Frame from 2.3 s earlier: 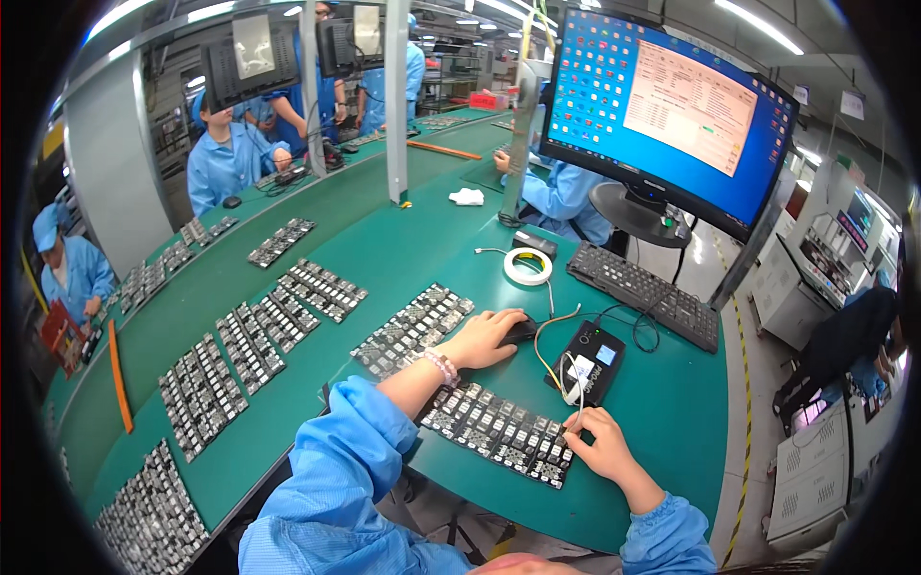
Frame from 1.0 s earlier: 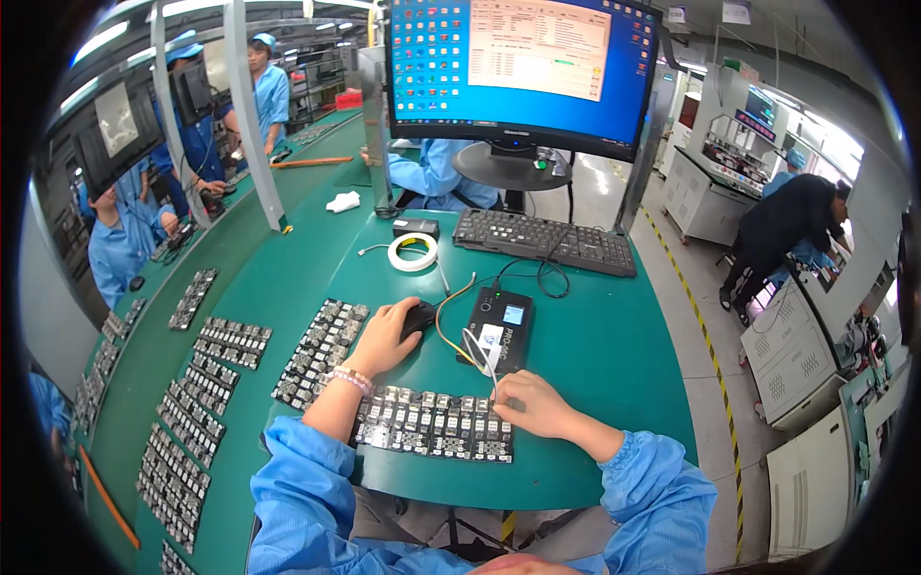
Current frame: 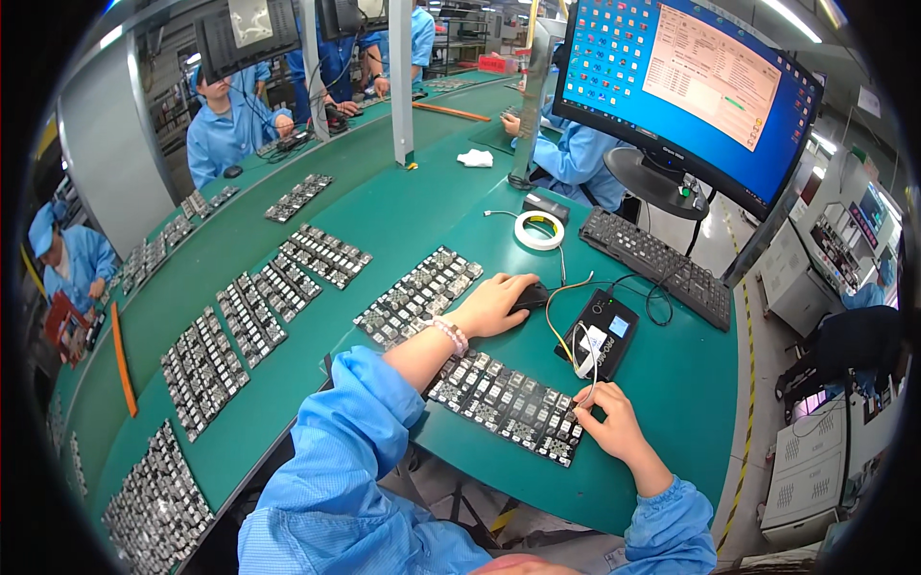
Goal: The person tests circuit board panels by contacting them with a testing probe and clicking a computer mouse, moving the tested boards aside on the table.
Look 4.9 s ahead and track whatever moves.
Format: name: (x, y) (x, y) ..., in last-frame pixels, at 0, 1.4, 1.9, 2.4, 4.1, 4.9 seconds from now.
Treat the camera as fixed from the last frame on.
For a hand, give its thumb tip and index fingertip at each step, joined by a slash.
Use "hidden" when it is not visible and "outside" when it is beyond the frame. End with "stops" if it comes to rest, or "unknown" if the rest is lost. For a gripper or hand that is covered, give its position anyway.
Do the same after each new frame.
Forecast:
white test probe cable: hidden (579, 366) (578, 366) (578, 364) (577, 367) (598, 354)

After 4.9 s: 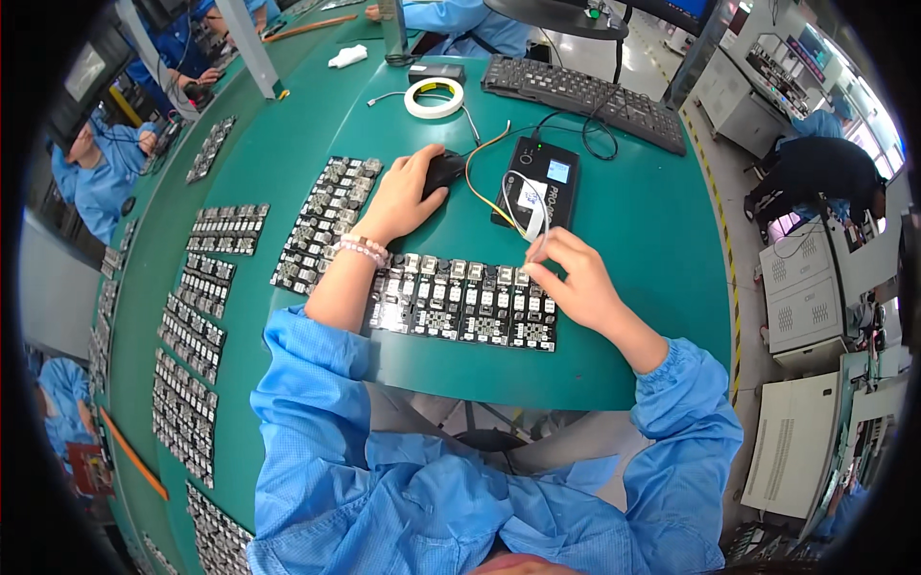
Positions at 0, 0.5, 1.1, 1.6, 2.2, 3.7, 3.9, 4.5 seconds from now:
white test probe cable: (544, 213) (507, 219) (500, 221) (493, 219) (484, 224) (494, 211) (490, 216) (474, 218)
right hand: (527, 270)/(535, 267) (500, 274)/(508, 273) (497, 280)/(507, 276) (493, 282)/(503, 278) (490, 278)/(500, 276) (494, 276)/(501, 270) (492, 276)/(501, 272) (482, 276)/(488, 271)

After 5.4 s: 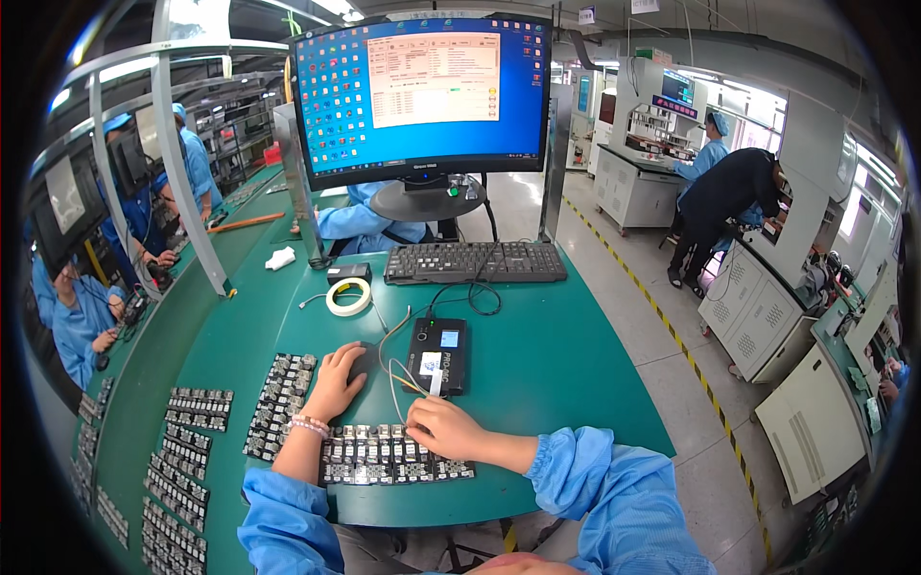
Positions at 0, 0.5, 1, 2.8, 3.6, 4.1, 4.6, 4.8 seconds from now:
white test probe cable: (393, 390) (394, 390) (396, 389) (395, 388) (414, 377) (409, 379) (399, 391) (397, 390)

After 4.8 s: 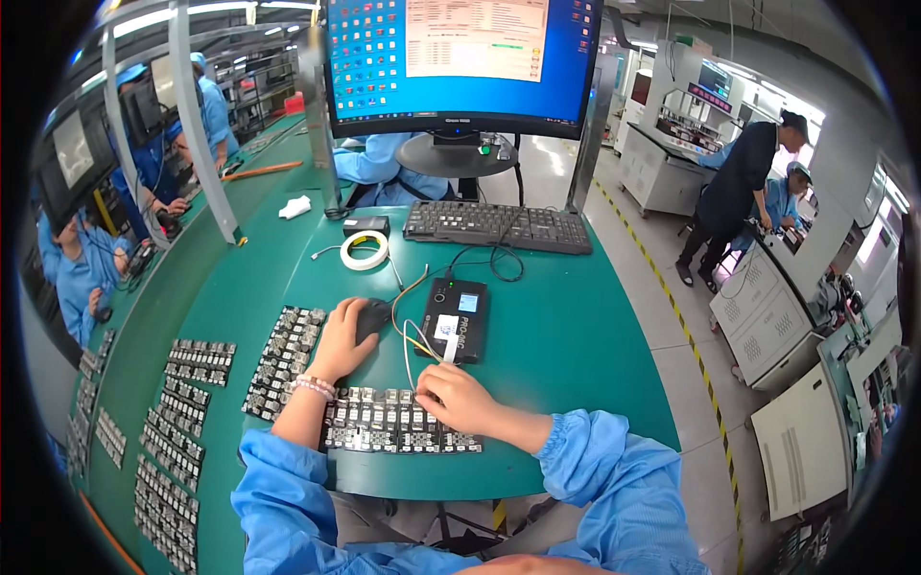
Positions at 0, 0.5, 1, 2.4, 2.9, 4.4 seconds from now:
white test probe cable: (406, 354) (402, 353) hidden (402, 352) (411, 349) (387, 348)

